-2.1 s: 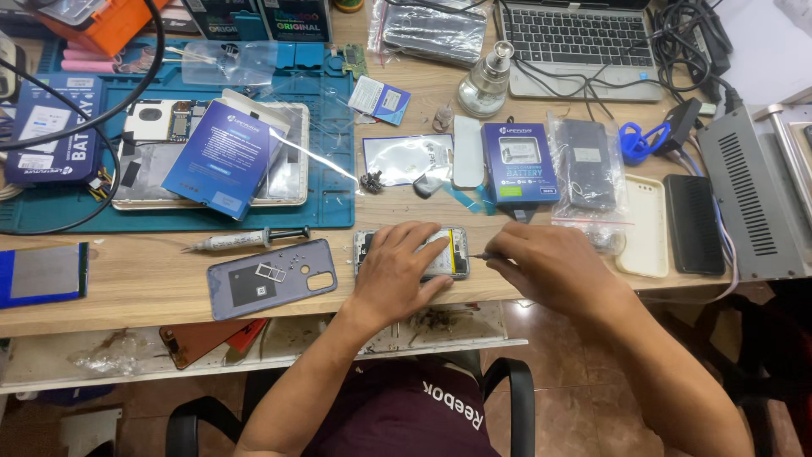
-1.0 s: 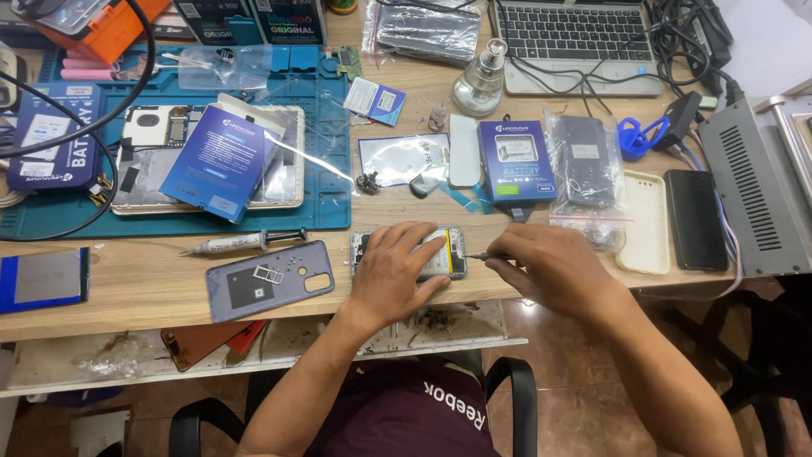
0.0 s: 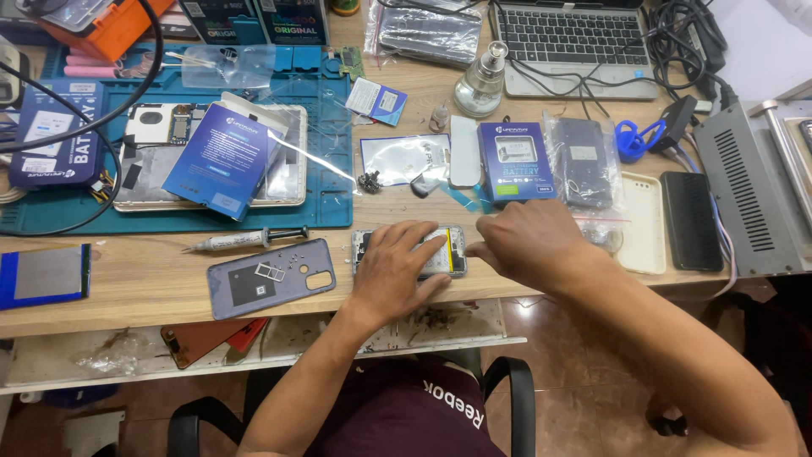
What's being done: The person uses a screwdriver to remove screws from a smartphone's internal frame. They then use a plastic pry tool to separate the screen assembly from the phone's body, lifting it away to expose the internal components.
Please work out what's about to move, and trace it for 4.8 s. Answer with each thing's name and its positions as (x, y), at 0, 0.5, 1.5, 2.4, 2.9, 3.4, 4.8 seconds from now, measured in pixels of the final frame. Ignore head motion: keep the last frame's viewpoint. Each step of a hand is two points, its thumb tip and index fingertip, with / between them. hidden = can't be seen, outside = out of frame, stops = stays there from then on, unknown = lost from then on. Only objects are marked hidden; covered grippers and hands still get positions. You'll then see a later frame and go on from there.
small gray precision screwdriver: (475, 253) (475, 252) (502, 250) (487, 251) (471, 245) (460, 241) (459, 244)
left hand: (446, 284)/(445, 246) (447, 286)/(444, 247) (467, 271)/(466, 258) (460, 281)/(450, 242) stops
right hand: (481, 254)/(503, 247) (486, 255)/(501, 252) (506, 265)/(507, 255) (489, 264)/(490, 256) (473, 253)/(484, 252) (466, 250)/(472, 248) (467, 248)/(475, 253)

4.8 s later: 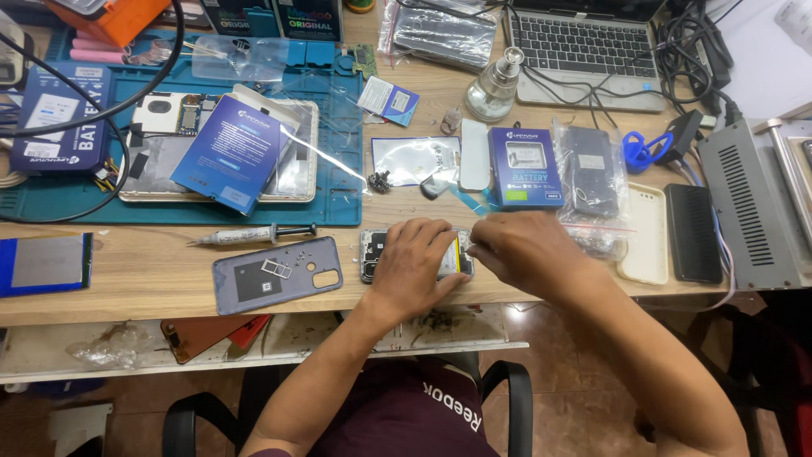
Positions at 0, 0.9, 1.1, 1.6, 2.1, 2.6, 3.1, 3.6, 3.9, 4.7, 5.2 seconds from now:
small gray precision screwdriver: (471, 248) (481, 246) (476, 248) (475, 248) (473, 250) (475, 248) (478, 250) (486, 247) (489, 248) (499, 248) (511, 250)
left hand: (464, 283)/(456, 241) (465, 284)/(457, 242) (474, 277)/(470, 217) (486, 269)/(471, 207) (466, 284)/(456, 242) (463, 283)/(454, 246) (465, 282)/(455, 247) (464, 282)/(455, 248) (465, 282)/(455, 247) (466, 279)/(457, 248) (473, 264)/(469, 254)
right hand: (479, 252)/(486, 257) (481, 262)/(489, 247) (481, 262)/(486, 250) (478, 262)/(490, 251) (486, 259)/(485, 249) (483, 261)/(484, 253) (485, 261)/(486, 255) (487, 260)/(474, 233) (481, 266)/(478, 232) (502, 261)/(499, 251) (518, 259)/(514, 254)

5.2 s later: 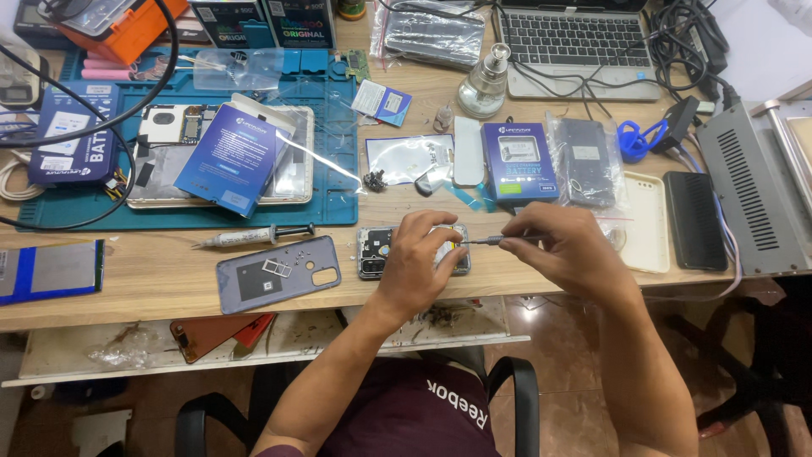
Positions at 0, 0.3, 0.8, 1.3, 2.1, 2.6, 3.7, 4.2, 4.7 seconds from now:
small gray precision screwdriver: (500, 240) (496, 240) (494, 252) (477, 268) (466, 267) stops
left hand: (466, 257)/(462, 248) (453, 251)/(452, 251) (290, 265)/(278, 260) (413, 281)/(408, 253) (424, 278)/(423, 262) (424, 280)/(424, 263) (428, 284)/(423, 267) stops
right hand: (507, 249)/(503, 244) (502, 250)/(499, 242) (493, 262)/(494, 253) (484, 274)/(489, 272) (478, 277)/(469, 272) (468, 269)/(492, 265) (470, 280)/(483, 270) (473, 277)/(489, 274) (474, 270)/(483, 270)

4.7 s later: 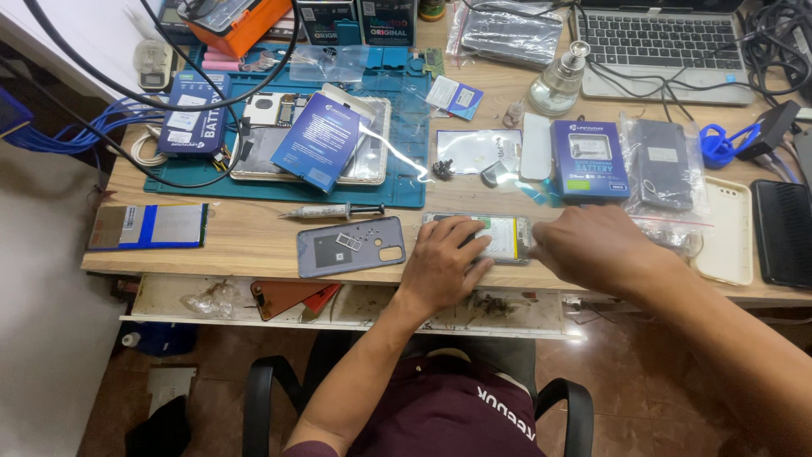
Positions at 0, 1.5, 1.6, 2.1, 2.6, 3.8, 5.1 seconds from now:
small gray precision screwdriver: (533, 253) (547, 255) (546, 256) (562, 250) (556, 259) (566, 257) (540, 257)
left hand: (492, 267)/(488, 250) (510, 271)/(507, 250) (522, 277)/(518, 257) (515, 263)/(518, 271) (519, 248)/(513, 253) (520, 260)/(519, 253) (520, 257)/(519, 256)
right hand: (542, 253)/(549, 255) (558, 272)/(565, 265) (556, 274)/(564, 265) (569, 266)/(580, 261) (562, 273)/(560, 265) (571, 273)/(577, 268) (552, 259)/(554, 260)

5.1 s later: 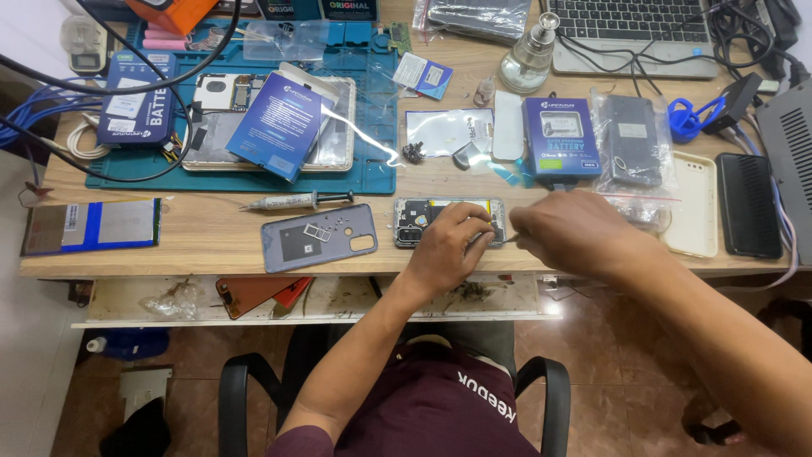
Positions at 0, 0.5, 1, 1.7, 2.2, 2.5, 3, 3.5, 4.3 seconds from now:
small gray precision screwdriver: (513, 239) (513, 240) (511, 241) (506, 244) (512, 242) (522, 240) (552, 230) (510, 218) (475, 220)
left hand: (493, 240)/(491, 239) (492, 239)/(491, 240) (492, 240)/(491, 241) (493, 241)/(492, 242) (493, 241)/(491, 242) (494, 242)/(492, 243) (491, 235)/(492, 231) (342, 234)/(339, 230) (417, 232)/(419, 227)
right hand: (524, 241)/(527, 242) (520, 244)/(532, 240) (518, 242)/(533, 239) (520, 246)/(539, 236) (526, 247)/(539, 238) (533, 249)/(530, 244) (557, 247)/(558, 238) (514, 231)/(513, 223) (482, 230)/(474, 221)

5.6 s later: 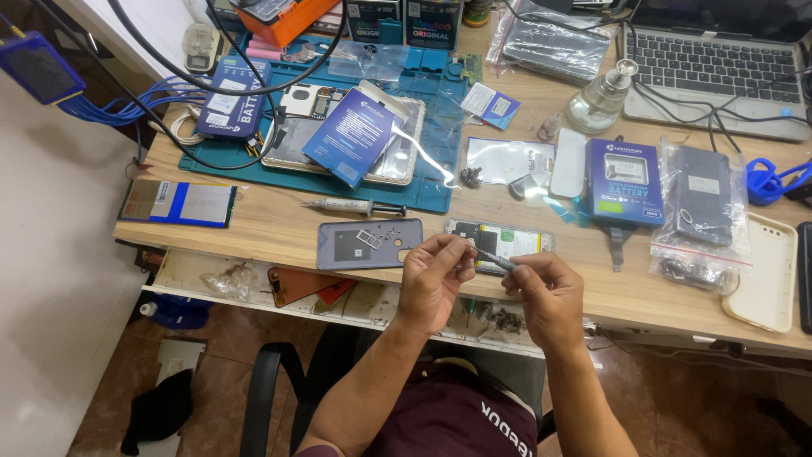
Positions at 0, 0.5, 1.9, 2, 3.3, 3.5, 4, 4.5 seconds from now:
small gray precision screwdriver: (502, 263) (501, 267) (524, 289) (528, 297) (598, 282) (598, 281) (597, 279) (592, 271)
left hand: (461, 249)/(466, 251) (467, 256)/(472, 255) (495, 277)/(497, 275) (499, 280)/(500, 281) (551, 282)/(552, 259) stops
right hand: (520, 275)/(516, 265) (520, 278)/(509, 273) (539, 302)/(532, 297) (540, 306)/(534, 303) (594, 289)/(597, 284) (596, 287)/(600, 283) (596, 287)/(599, 281) (594, 280)/(596, 275)

